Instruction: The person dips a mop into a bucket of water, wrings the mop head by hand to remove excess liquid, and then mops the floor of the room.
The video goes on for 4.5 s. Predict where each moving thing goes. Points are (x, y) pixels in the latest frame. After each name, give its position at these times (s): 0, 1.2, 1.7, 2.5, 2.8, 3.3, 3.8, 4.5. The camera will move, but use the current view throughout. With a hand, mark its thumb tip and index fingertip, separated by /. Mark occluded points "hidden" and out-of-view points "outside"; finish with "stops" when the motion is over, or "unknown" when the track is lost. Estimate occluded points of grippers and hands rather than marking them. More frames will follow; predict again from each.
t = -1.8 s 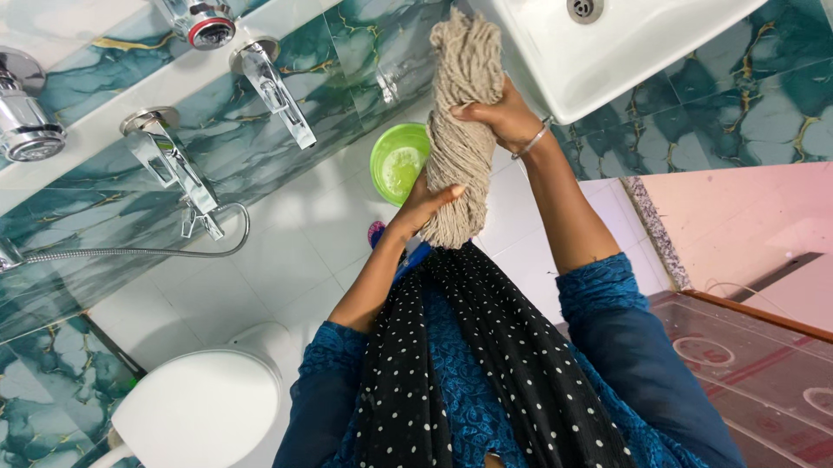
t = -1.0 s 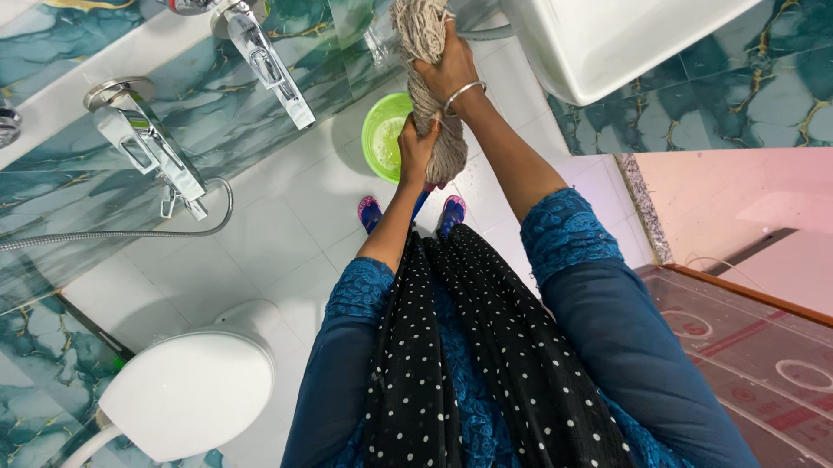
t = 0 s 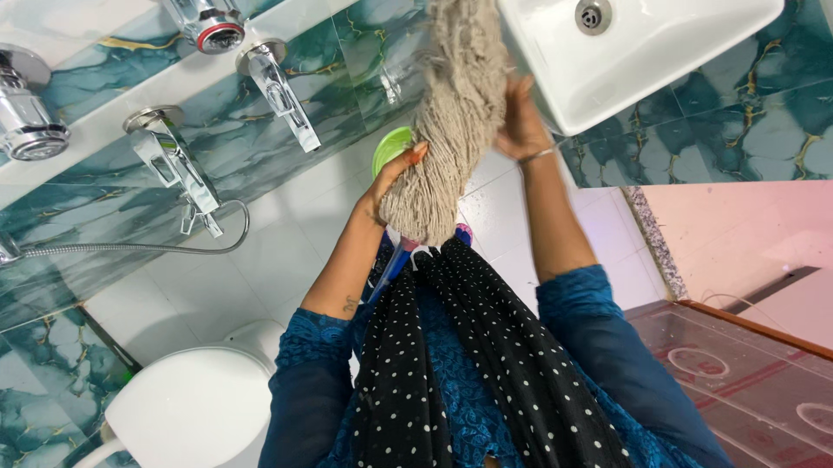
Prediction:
string mop with blue handle: (440, 175) (441, 180) (431, 163) (425, 161) (428, 159) (520, 134) (465, 213) (508, 215)
left hand: (425, 155)/(442, 151) (455, 157)/(442, 150) (447, 138)/(431, 122) (427, 64)/(432, 72) (425, 62)/(422, 64) (544, 106)/(514, 101) (590, 235)/(563, 207) (437, 282)/(434, 272)
right hand: (533, 78)/(459, 49) (427, 85)/(442, 59) (426, 62)/(449, 39) (439, 38)/(446, 50) (440, 48)/(453, 50) (438, 199)/(456, 150) (509, 192)/(489, 168) (600, 228)/(575, 192)

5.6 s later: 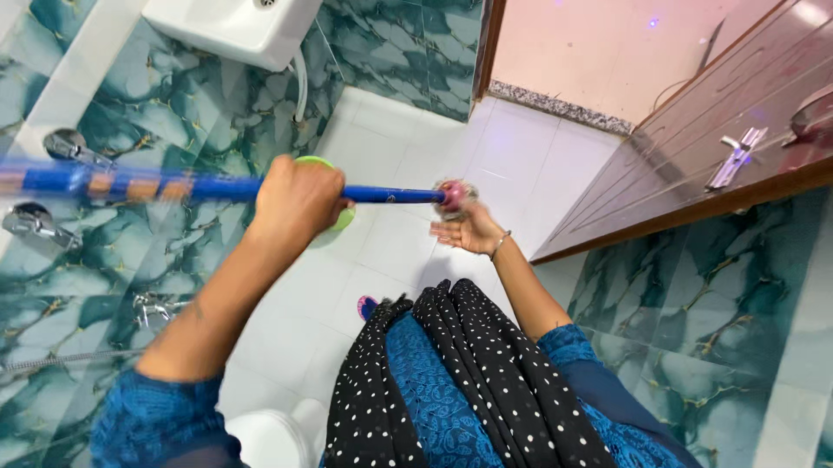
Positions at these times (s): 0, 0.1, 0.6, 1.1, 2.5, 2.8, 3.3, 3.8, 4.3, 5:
string mop with blue handle: (364, 194) (381, 187) (396, 136) (381, 139) (400, 146) (353, 150) (336, 160) (451, 147) (456, 179) (406, 160)
left hand: (348, 209)/(321, 203) (368, 191)/(350, 178) (439, 156)/(441, 151) (229, 113)/(224, 95) (308, 232)/(319, 242) (141, 195)/(190, 203) (92, 220)/(154, 223) (407, 261)/(414, 241) (485, 263)/(508, 249) (426, 258)/(424, 243)
right hand: (472, 192)/(440, 212) (456, 213)/(448, 217) (351, 77)/outside (350, 102)/(364, 119) (401, 178)/(405, 177) (358, 183)/(363, 188) (335, 191)/(340, 194) (439, 191)/(442, 179) (430, 221)/(432, 217) (402, 193)/(405, 185)

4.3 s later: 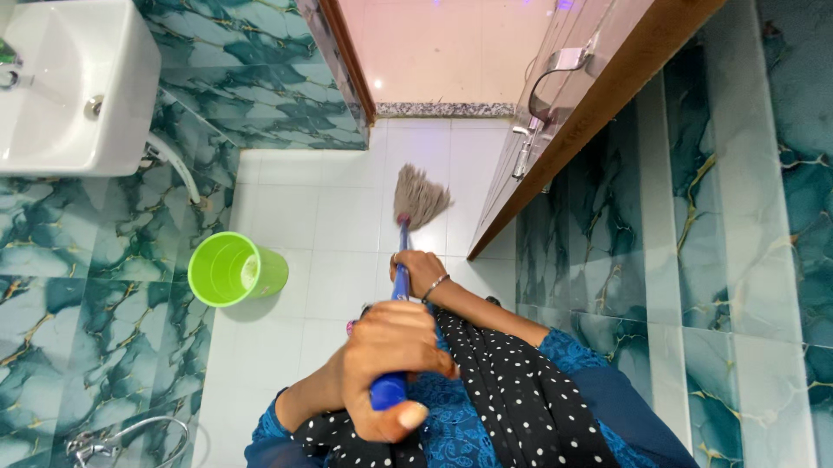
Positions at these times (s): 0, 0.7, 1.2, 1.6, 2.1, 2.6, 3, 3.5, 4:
string mop with blue handle: (404, 247) (358, 220) (287, 300) (324, 287) (344, 227) (286, 261) (275, 308) (324, 212) (318, 268)
left hand: (416, 401)/(443, 367) (385, 341)/(381, 324) outside/(105, 421) (299, 360)/(288, 375) (322, 348)/(314, 327) (226, 453)/(212, 464) outside (322, 312)/(317, 316) outside/(196, 390)
right hand: (397, 272)/(397, 267) (367, 240)/(368, 232) (298, 300)/(307, 298) (335, 296)/(341, 285) (365, 246)/(369, 240) (319, 272)/(336, 274) (293, 333)/(307, 337) (339, 239)/(336, 228) (307, 292)/(325, 292)

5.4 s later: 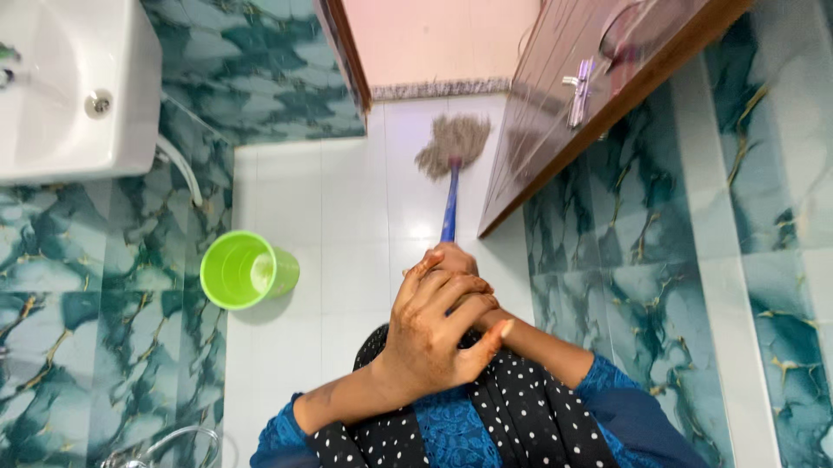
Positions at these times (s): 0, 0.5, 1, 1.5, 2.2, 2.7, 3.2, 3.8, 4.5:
string mop with blue handle: (450, 214) (443, 216) (427, 294) (440, 273) (445, 292) (426, 226) (424, 257) (415, 278) (438, 247)
left hand: (501, 316)/(487, 296) (485, 283)/(482, 275) (483, 398)/(482, 384) (451, 390)/(461, 383) (501, 425)/(493, 420) (479, 318)/(467, 326) (444, 359)/(436, 366) (345, 379)/(352, 383) (437, 355)/(425, 360)
right hand: (418, 277)/(422, 265) (430, 242)/(440, 240) (404, 332)/(408, 320) (418, 298)/(428, 300) (433, 324)/(438, 314) (428, 261)/(429, 251) (412, 287)/(421, 287) (383, 306)/(397, 314) (409, 283)/(427, 286)

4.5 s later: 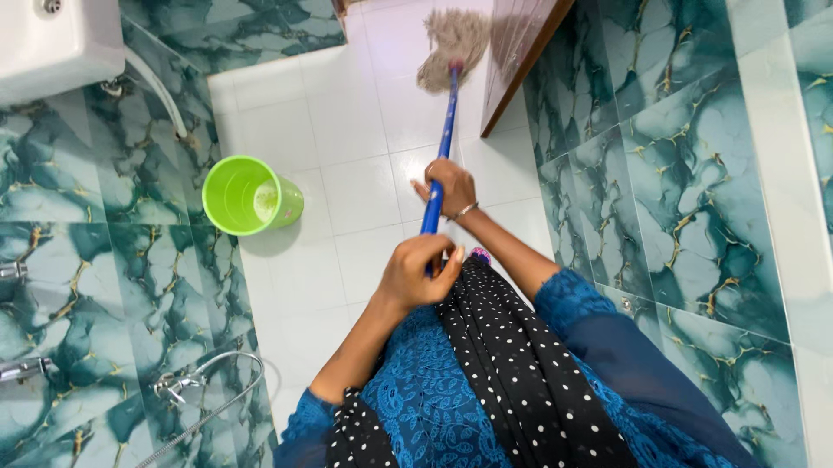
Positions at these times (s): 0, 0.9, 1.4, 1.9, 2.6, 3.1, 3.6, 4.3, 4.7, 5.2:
string mop with blue handle: (446, 134) (523, 174) (610, 308) (539, 242) (369, 235) (281, 133) (254, 62) (275, 113) (243, 85) (246, 108)
left hand: (462, 251)/(448, 258) (558, 293)/(548, 295) outside (700, 404)/(684, 400) (530, 379)/(508, 382) (371, 209)/(365, 214) (318, 117)/(317, 115) (362, 193)/(361, 180) (348, 136)/(345, 136) (337, 157)/(328, 156)
right hand: (412, 182)/(432, 184) (481, 207)/(497, 210) (532, 323)/(536, 314) (515, 256)/(517, 245) (382, 238)/(385, 235) (317, 187)/(307, 165) (281, 120)/(291, 111) (325, 166)/(311, 164) (291, 121)/(284, 119) (287, 145)/(296, 139)

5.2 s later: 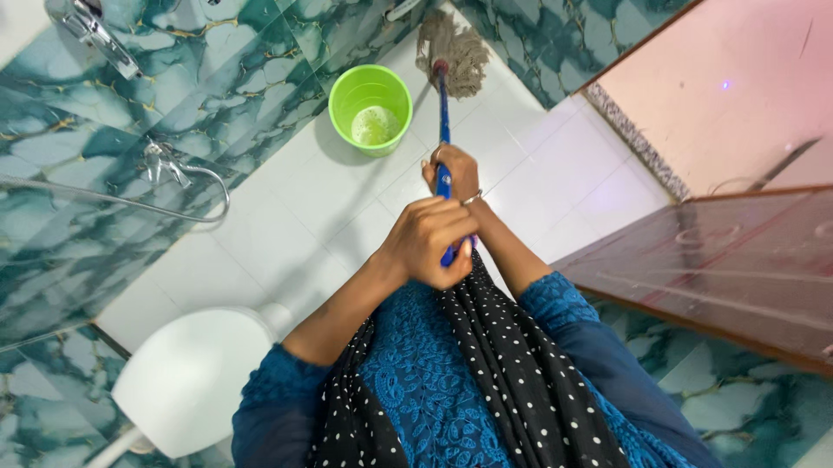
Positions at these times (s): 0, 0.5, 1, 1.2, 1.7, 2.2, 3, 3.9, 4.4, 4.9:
string mop with blue handle: (444, 127) (452, 201) (483, 138) (475, 162) (467, 229) (503, 185) (496, 337) (522, 263) (541, 272) (535, 314)
left hand: (463, 242)/(460, 236) (397, 342)/(413, 330) (444, 241)/(456, 231) (404, 272)/(420, 249) (377, 352)/(414, 352) (461, 278)/(469, 269) outside (507, 381)/(530, 377) (530, 374)/(552, 365) (545, 448)/(549, 425)
right hand: (425, 165)/(436, 169) (405, 238)/(412, 242) (437, 171)/(455, 175) (409, 195)/(428, 202) (407, 251)/(421, 266) (458, 201)/(469, 209) (468, 343)/(477, 339) (466, 284)/(469, 282) (482, 300)/(494, 293) (479, 331)/(492, 317)

